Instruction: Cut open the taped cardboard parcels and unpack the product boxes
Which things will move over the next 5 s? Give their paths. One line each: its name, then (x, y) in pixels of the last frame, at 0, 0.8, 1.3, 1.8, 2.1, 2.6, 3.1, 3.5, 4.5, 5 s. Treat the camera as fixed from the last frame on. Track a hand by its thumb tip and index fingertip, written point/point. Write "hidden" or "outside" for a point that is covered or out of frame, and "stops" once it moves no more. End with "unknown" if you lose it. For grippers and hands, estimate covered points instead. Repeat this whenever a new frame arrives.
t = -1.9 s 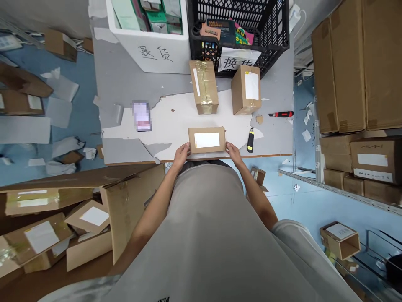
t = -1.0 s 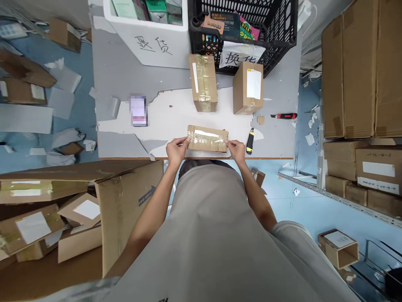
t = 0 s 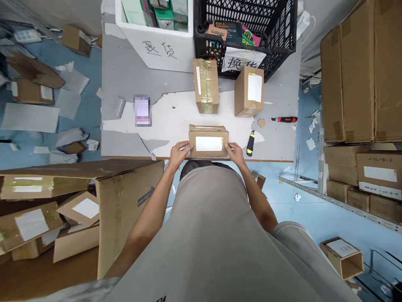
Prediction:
small taped cardboard parcel: (209, 141) (208, 138) (209, 144) (224, 144) (216, 143) (191, 137) (197, 136) (206, 138) stops
cardboard parcel with yellow tape strip: (206, 85) (206, 85) (206, 85) (206, 85) (206, 85) (206, 85) (206, 85) (206, 85) (221, 90) (231, 88)
left hand: (192, 146)/(191, 143) (192, 147)/(190, 145) (191, 145)/(191, 144) (230, 165)/(233, 155) (205, 151)/(207, 142) (173, 143)/(174, 141) (178, 143)/(177, 144) (192, 121)/(184, 113) (217, 105)/(213, 97) (198, 113)/(194, 109)
right hand: (224, 144)/(223, 147) (225, 142)/(225, 142) (225, 143)/(226, 146) (241, 146)/(237, 153) (234, 146)/(232, 148) (190, 142)/(194, 141) (209, 137)/(209, 135) (236, 122)/(246, 117) (239, 108)/(250, 104) (247, 140)/(256, 136)

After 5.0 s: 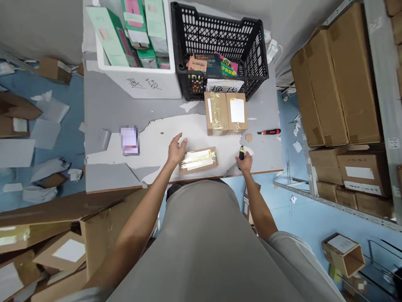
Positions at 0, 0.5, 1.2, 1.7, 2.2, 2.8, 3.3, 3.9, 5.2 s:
small taped cardboard parcel: (199, 160) (199, 159) (200, 157) (200, 157) (200, 158) (191, 158) (185, 158) (183, 163) (177, 166)
yellow and black utility knife: (242, 154) (229, 156) (185, 167) (184, 167) (194, 164) (229, 158) (212, 162) (197, 164) (144, 177)
left hand: (187, 138)/(184, 133) (185, 165)/(185, 160) (187, 166)/(187, 158) (186, 166)/(186, 158) (185, 165)/(185, 158) (174, 165)/(173, 159) (166, 168)/(164, 163) (167, 162)/(165, 159) (164, 162)/(162, 158)
right hand: (237, 155)/(245, 150) (228, 159)/(228, 152) (193, 165)/(194, 161) (193, 164)/(194, 161) (204, 159)/(203, 160) (227, 157)/(226, 156) (206, 159)/(210, 164) (195, 164)/(200, 167) (162, 183)/(167, 168)

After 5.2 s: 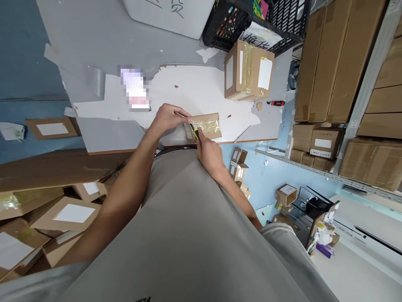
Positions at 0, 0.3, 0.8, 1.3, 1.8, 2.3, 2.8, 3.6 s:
yellow and black utility knife: (196, 134) (194, 134) (199, 139) (201, 138) (203, 140) (205, 137) (203, 137) (212, 131)
right hand: (200, 142)/(199, 128) (200, 144)/(197, 127) (203, 147)/(201, 134) (202, 144)/(202, 132) (205, 144)/(202, 132) (205, 141)/(200, 130) (205, 140)/(199, 129) (212, 137)/(210, 123)

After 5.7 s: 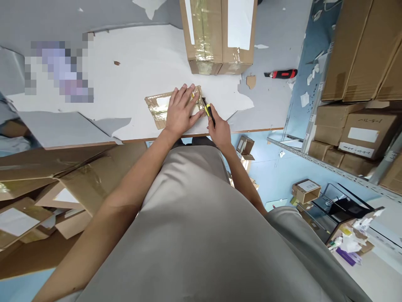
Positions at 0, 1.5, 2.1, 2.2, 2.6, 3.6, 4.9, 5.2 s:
small taped cardboard parcel: (175, 107) (175, 106) (176, 105) (176, 104) (176, 105) (178, 110) (153, 125) (152, 122)
yellow and black utility knife: (209, 112) (205, 110) (215, 113) (213, 111) (216, 107) (206, 111) (176, 132) (182, 144)
left hand: (206, 112)/(204, 93) (203, 111)/(203, 92) (198, 103)/(201, 90) (194, 100)/(199, 94) (196, 103)/(201, 92) (170, 129)/(160, 106) (171, 140)/(172, 120) (171, 136)/(169, 113)
right hand: (203, 116)/(208, 102) (205, 124)/(206, 107) (218, 120)/(218, 108) (214, 118)/(214, 106) (213, 109)/(212, 102) (195, 116)/(199, 102) (174, 143)/(180, 123) (184, 151)/(187, 140)

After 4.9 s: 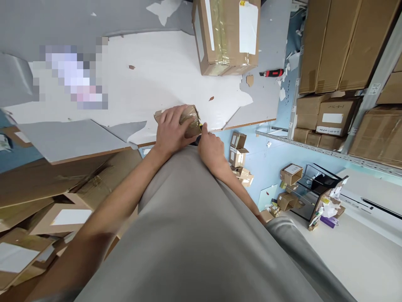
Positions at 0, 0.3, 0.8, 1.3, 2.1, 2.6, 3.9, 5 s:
small taped cardboard parcel: (180, 122) (180, 120) (181, 121) (197, 114) (191, 109) (192, 109) stops
yellow and black utility knife: (201, 127) (203, 138) (205, 131) (224, 116) (208, 122) (187, 130) (186, 125) (224, 109)
left hand: (197, 134)/(197, 116) (197, 131)/(195, 110) (196, 134)/(193, 115) (201, 134)/(186, 103) (181, 131)/(162, 102) (186, 131)/(168, 103) (186, 130)/(171, 109) (199, 122)/(196, 113)
right hand: (201, 137)/(202, 118) (208, 144)/(205, 135) (207, 136)/(204, 123) (222, 111)/(220, 105) (207, 125)/(202, 113) (187, 135)/(184, 123) (192, 135)/(186, 123) (223, 108)/(220, 107)

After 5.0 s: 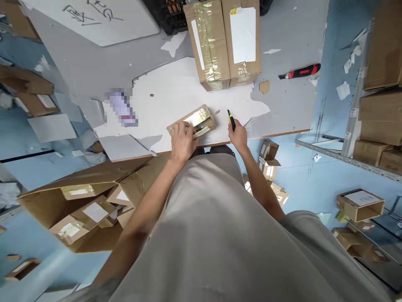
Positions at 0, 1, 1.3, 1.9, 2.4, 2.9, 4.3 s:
small taped cardboard parcel: (193, 124) (192, 121) (188, 118) (174, 117) (188, 122) stops
yellow and black utility knife: (232, 122) (237, 116) (237, 116) (219, 116) (211, 119) (179, 129) hidden
left hand: (198, 137)/(196, 129) (199, 141)/(182, 114) (173, 116)/(178, 116) (147, 117)/(153, 110) (174, 125)/(174, 123) (173, 130)/(171, 124) (174, 130)/(171, 120)
right hand: (228, 122)/(228, 120) (208, 121)/(205, 111) (206, 127)/(200, 117) (213, 114)/(214, 113) (207, 119)/(210, 116) (179, 130)/(184, 125) unknown

